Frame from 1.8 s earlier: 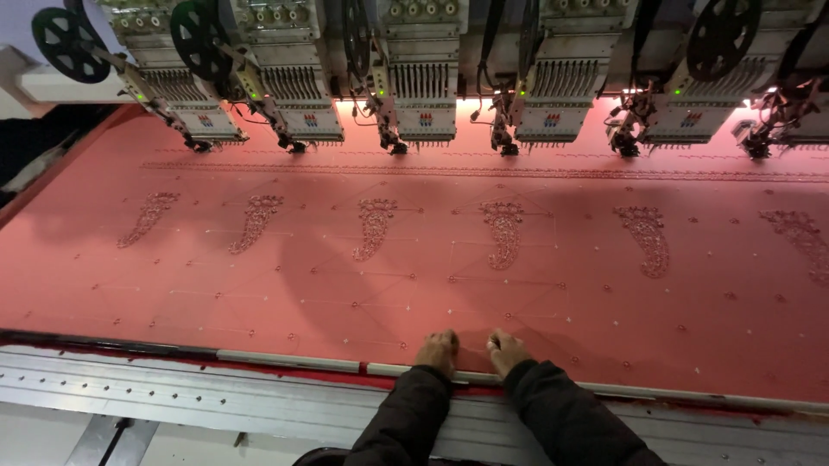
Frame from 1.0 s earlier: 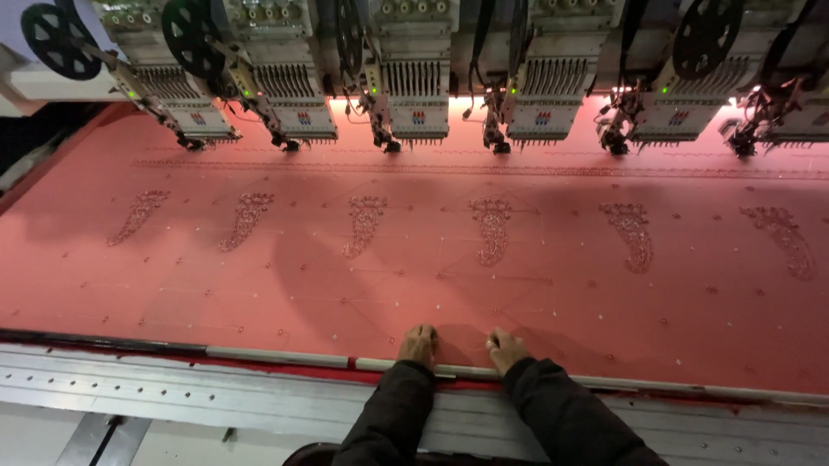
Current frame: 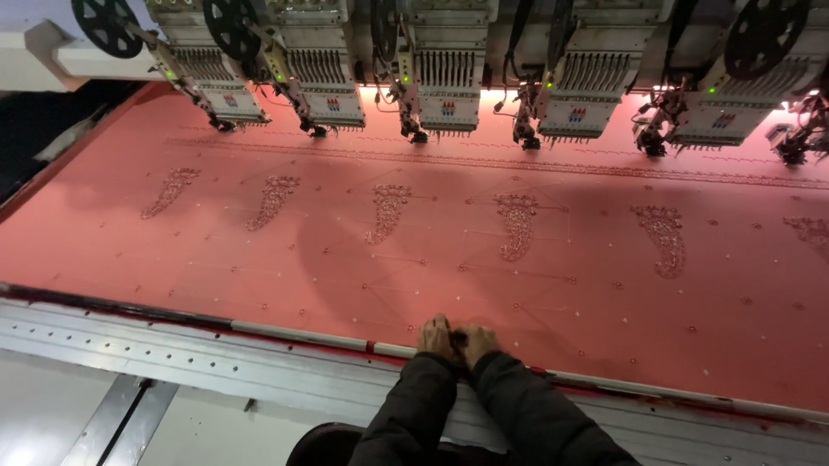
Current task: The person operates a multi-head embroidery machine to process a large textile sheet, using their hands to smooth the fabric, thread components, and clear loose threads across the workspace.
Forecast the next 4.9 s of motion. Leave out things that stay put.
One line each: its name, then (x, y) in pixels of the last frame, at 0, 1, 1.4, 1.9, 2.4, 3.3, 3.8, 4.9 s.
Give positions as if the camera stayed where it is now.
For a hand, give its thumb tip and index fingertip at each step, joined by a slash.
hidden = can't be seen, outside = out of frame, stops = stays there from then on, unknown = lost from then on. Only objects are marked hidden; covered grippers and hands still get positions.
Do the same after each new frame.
left hand: (446, 340)/(446, 330) (446, 341)/(446, 329) (454, 335)/(449, 330) (476, 324)/(471, 323) (522, 346)/(520, 343) outside outside (534, 348)/(545, 321)
right hand: (461, 347)/(452, 333) (459, 339)/(456, 332) (458, 339)/(459, 333) (486, 344)/(477, 329) (540, 336)/(540, 351) outside outside (555, 346)/(565, 331)

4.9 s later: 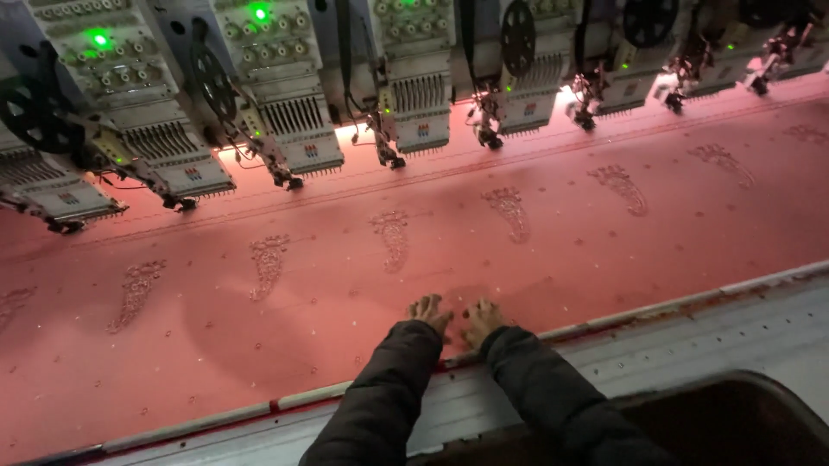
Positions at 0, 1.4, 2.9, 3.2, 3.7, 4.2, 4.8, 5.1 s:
loose pink thread: (456, 295) (447, 299) (449, 289) (462, 302) (494, 316) (437, 291) (430, 285) (398, 288)
left hand: (449, 337)/(451, 309) (434, 310)/(444, 294) (451, 290)/(453, 291) (454, 299)/(454, 306) (497, 315)/(501, 310) (441, 295)/(436, 288) (433, 289)/(427, 289) (403, 290)/(398, 286)
right hand: (466, 329)/(470, 312) (448, 302)/(446, 301) (454, 286)/(455, 292) (472, 305)/(473, 308) (505, 317)/(506, 311) (460, 299)/(458, 281) (445, 301)/(429, 280) (439, 303)/(430, 281)

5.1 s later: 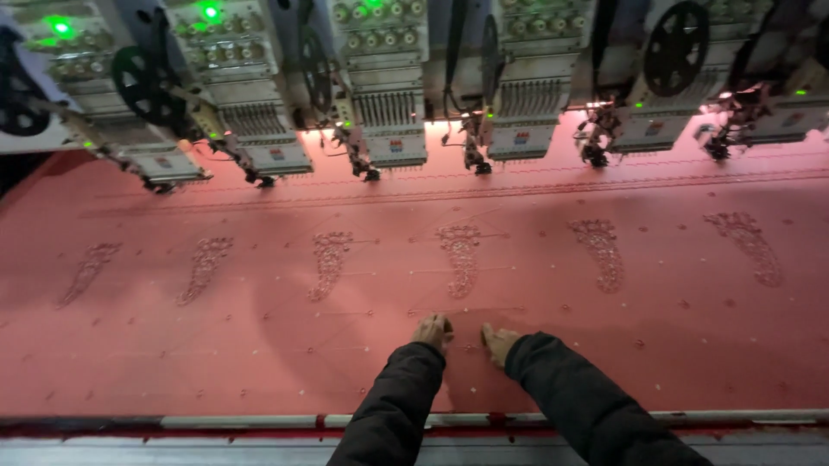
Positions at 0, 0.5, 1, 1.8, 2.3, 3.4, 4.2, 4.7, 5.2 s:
loose pink thread: (448, 329) (437, 333) (446, 337) (471, 342) (470, 329) (519, 313) (519, 306) (510, 303) (508, 314)
left hand: (454, 334)/(449, 328) (450, 352)/(442, 338) (476, 347)/(468, 338) (484, 335)/(481, 336) (468, 332)/(475, 330) (516, 299)/(512, 304) (430, 275)/(435, 280) (477, 288)/(482, 290) (509, 294)/(513, 293)
right hand: (492, 357)/(485, 327) (499, 345)/(496, 344) (522, 348)/(510, 344) (514, 330)/(504, 335) (547, 323)/(545, 327) (513, 321)/(515, 322) (503, 322)/(501, 318) (503, 321)/(497, 318) (504, 323)/(499, 327)

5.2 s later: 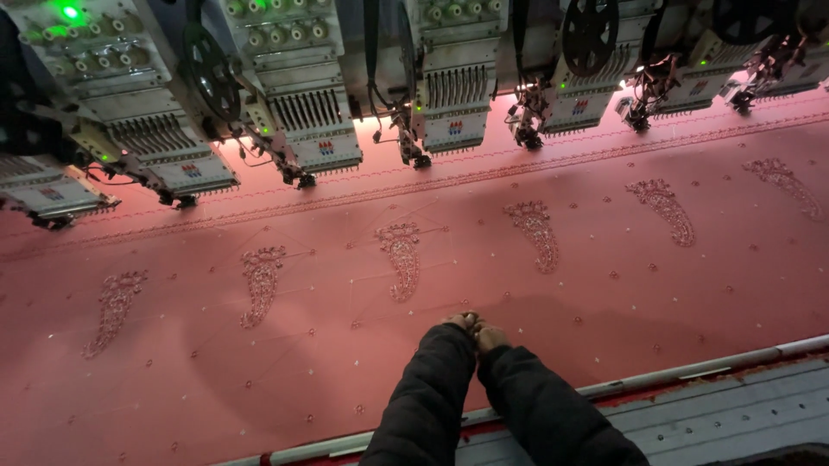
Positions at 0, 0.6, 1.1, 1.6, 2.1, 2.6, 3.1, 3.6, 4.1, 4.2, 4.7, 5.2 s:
loose pink thread: (475, 322) (439, 329) (429, 331) (457, 330) (458, 335) (458, 335) (456, 333) (493, 337) (434, 326) (414, 330) (407, 320) (414, 326)
left hand: (474, 304)/(478, 302) (417, 325)/(423, 324) (409, 333)/(415, 331) (450, 327)/(453, 329) (454, 335)/(462, 337) (448, 344)/(458, 346) (454, 341)/(463, 338) (497, 354)/(492, 351) (417, 329)/(422, 331) (394, 334)/(399, 339) (398, 323)/(400, 322) (392, 343)/(404, 332)
right hand: (473, 331)/(468, 335) (466, 324)/(458, 326) (455, 324)/(448, 326) (460, 328)/(457, 329) (466, 333)/(458, 332) (467, 315)/(460, 311) (463, 316)/(455, 312) (499, 328)/(496, 332) (459, 325)/(449, 324) (437, 327)/(434, 328) (413, 335)/(423, 329) (419, 339)/(426, 333)

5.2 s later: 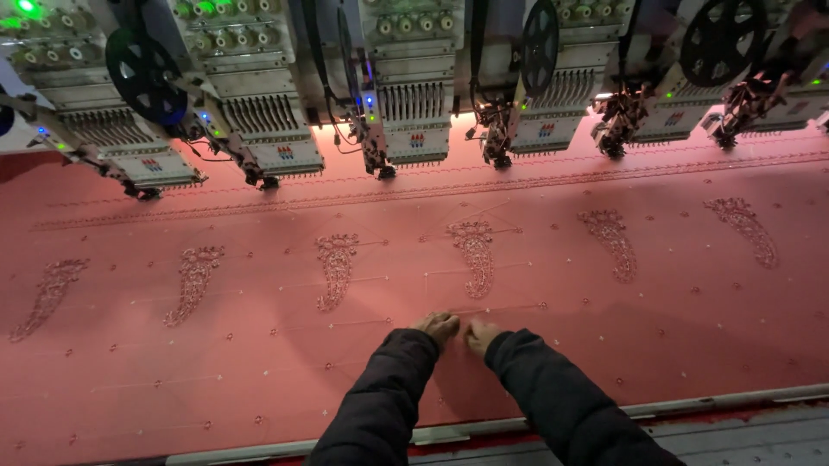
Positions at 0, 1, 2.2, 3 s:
loose pink thread: (464, 321) (509, 310) stops
left hand: (444, 335)/(457, 326) (513, 316)/(498, 304) (514, 318)/(497, 312) (494, 311)/(497, 298)
right hand: (465, 335)/(472, 329) (534, 317)/(531, 313) (513, 321)/(497, 303) (512, 312)/(510, 307)

